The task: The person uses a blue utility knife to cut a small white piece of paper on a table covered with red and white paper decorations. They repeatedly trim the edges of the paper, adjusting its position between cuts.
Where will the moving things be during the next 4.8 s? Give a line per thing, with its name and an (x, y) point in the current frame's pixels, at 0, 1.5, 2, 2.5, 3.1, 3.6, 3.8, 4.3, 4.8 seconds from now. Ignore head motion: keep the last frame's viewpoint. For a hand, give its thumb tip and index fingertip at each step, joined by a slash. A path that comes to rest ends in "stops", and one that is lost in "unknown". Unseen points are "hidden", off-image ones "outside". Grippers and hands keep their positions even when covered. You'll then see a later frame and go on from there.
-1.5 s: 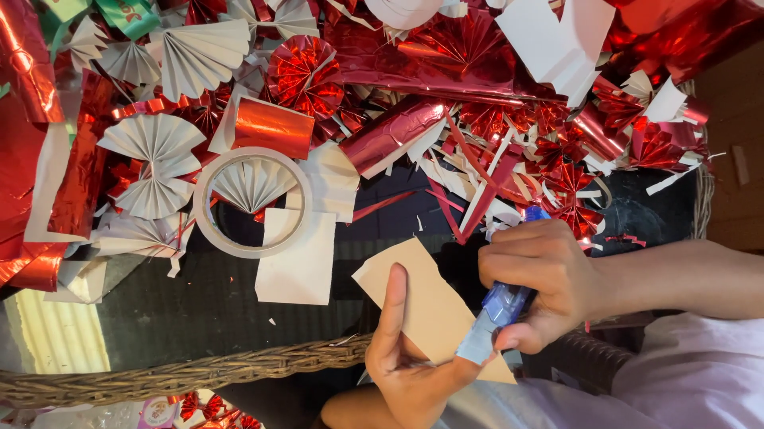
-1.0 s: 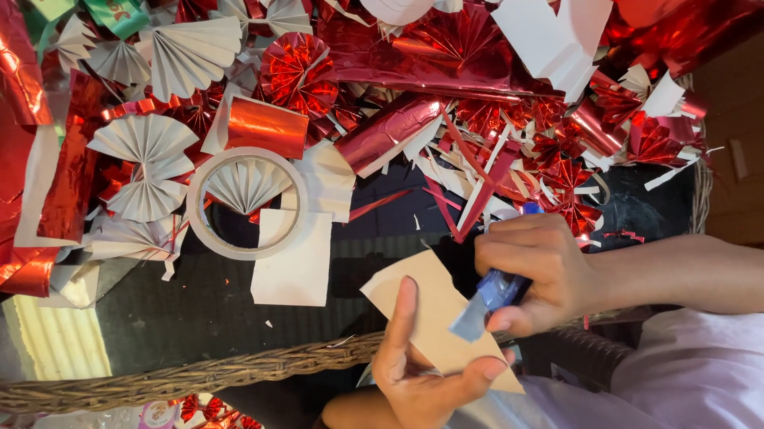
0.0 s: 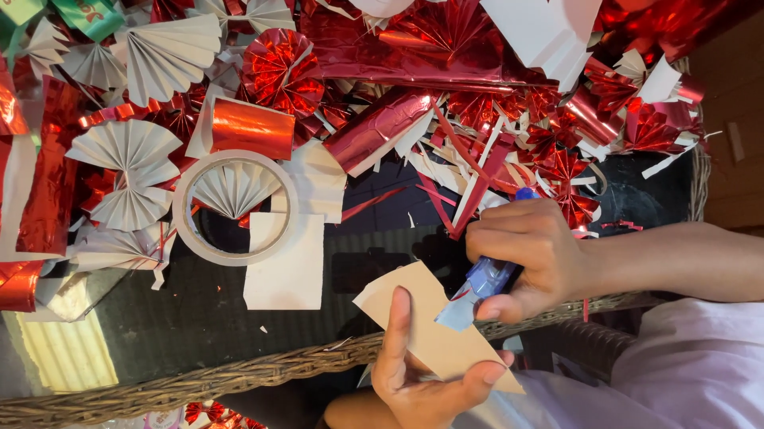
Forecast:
blue utility knife: (489, 274) (507, 287) (505, 232) (512, 268) (553, 221) (523, 161) (512, 174) (462, 261) hidden
small white piece of paper: (434, 327) (444, 328) (477, 335) (460, 331) (471, 318) (414, 247) (415, 244) (405, 260) (397, 267)
left hand: (503, 365)/(411, 301) (506, 346)/(446, 325) (540, 373)/(454, 310) (519, 359)/(515, 374) (508, 354)/(461, 297) (444, 299)/(397, 245) (431, 290)/(421, 253) (452, 318)/(418, 247) (438, 322)/(388, 268)
right hand: (488, 315)/(491, 268) (514, 328)/(516, 276) (510, 251)/(505, 240) (516, 303)/(513, 260) (482, 237)/(475, 220) (491, 186)/(487, 120) (508, 194)/(480, 156) (472, 294)/(443, 231) (448, 301)/(414, 246)

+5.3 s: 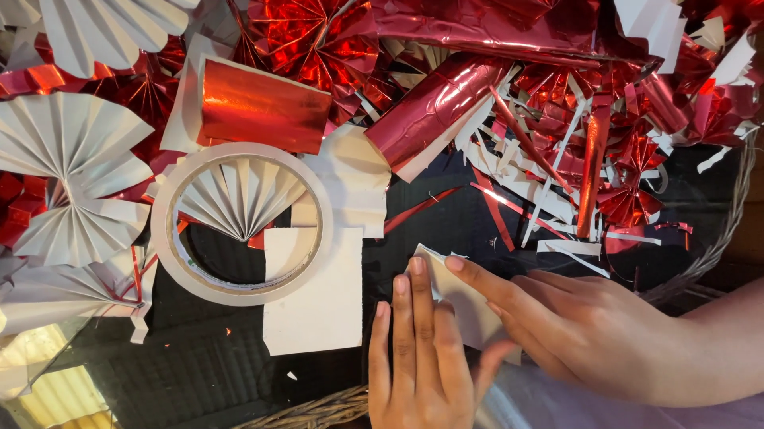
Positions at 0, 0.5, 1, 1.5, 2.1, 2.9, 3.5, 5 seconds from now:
blue utility knife: hidden hidden hidden hidden hidden (642, 333) (503, 244) (668, 392)
small white piece of paper: (468, 305) (466, 299) (471, 297) (475, 298) (480, 297) (488, 304) (476, 317) (434, 354)
left hand: (514, 342)/(444, 302) (492, 324)/(430, 266) (497, 322)/(434, 265) (507, 325)/(435, 263) (509, 326)/(436, 264) (514, 322)/(448, 271) (474, 340)/(455, 316) (480, 360)/(344, 275)
right hand: (497, 329)/(465, 266) (508, 315)/(459, 264) (513, 310)/(459, 264) (528, 326)/(473, 270) (566, 342)/(502, 289) (651, 372)/(628, 279) (485, 290)/(484, 274) outside/(547, 365)

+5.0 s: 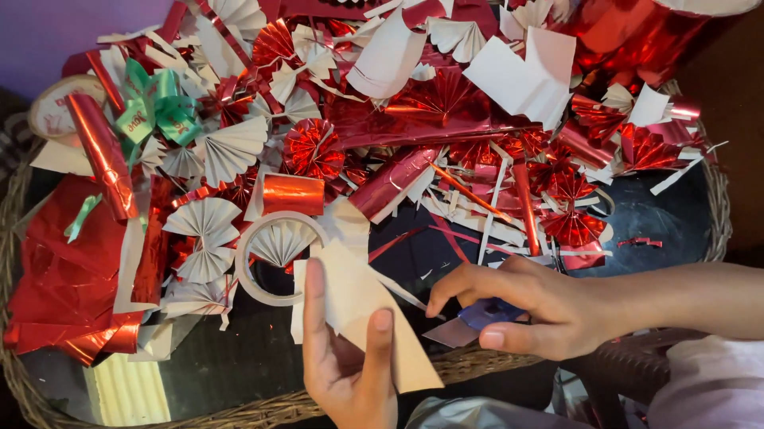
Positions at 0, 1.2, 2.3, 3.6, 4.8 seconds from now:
blue utility knife: (487, 313) (501, 320) (523, 275) (451, 251) hidden
small white piece of paper: (368, 316) (459, 358) (406, 332) (405, 279) (417, 281)
left hand: (384, 309)/(313, 267) (496, 380)/(408, 315) (428, 355)/(364, 300) (403, 310)/(413, 293) (426, 288)/(427, 269)
right hand: (483, 338)/(429, 313) (506, 349)/(446, 284) (482, 204)/(423, 250) (459, 276)/(424, 225) (452, 254)/(433, 239)

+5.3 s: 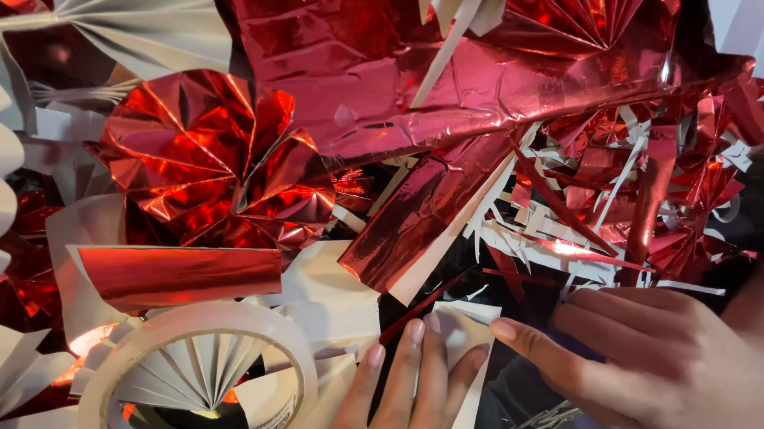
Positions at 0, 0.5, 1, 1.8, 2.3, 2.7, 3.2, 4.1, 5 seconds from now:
blue utility knife: hidden (558, 343) (560, 343) (587, 351) (610, 358) (625, 360) (571, 297) (548, 282) (552, 285)
small white piece of paper: (460, 357) (465, 361) (467, 359) (464, 362) (467, 362) (466, 362) (472, 361) (486, 363) (488, 364)
left hand: (470, 365)/(482, 347) (470, 365)/(489, 344) (498, 352)/(451, 320) (470, 364)/(500, 343) (457, 362)/(501, 347) (460, 362)/(501, 343) (450, 383)/(494, 348) (476, 399)/(510, 354) (471, 402)/(502, 356)
right hand: (557, 377)/(501, 321) (550, 383)/(497, 322) (549, 367)/(504, 316) (563, 393)/(517, 312) (576, 412)/(532, 315) (588, 417)/(551, 325) (551, 326)/(528, 277) (513, 312)/(544, 283) (512, 315)/(556, 287)

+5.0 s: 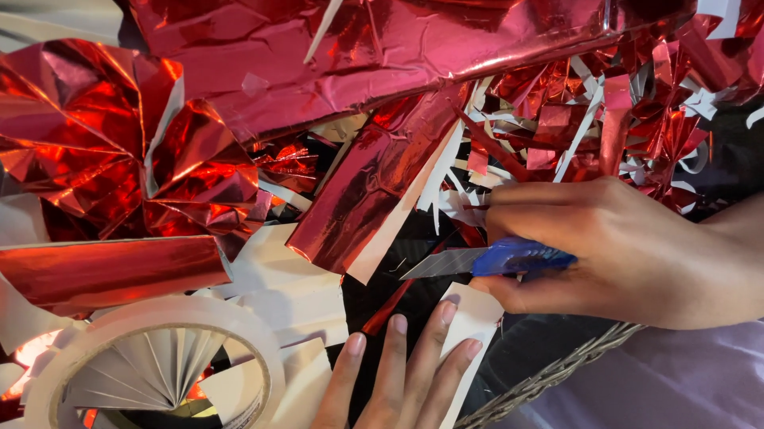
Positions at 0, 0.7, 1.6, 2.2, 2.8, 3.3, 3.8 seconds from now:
blue utility knife: (518, 257) (511, 265) (580, 267) (654, 343) (640, 402) (606, 426) outside
small white piece of paper: (460, 343) (456, 345) (431, 371) (401, 381) outside outside outside
left hand: (446, 382)/(471, 334) (425, 359)/(471, 352) (403, 364)/(443, 369) (458, 343)/(454, 304) (495, 416)/(491, 374) outside outside
right hand: (480, 292)/(522, 260) (488, 288)/(518, 264) (536, 323)/(511, 256) outside/(565, 294) outside/(602, 345) outside/(583, 362) outside/(583, 367)

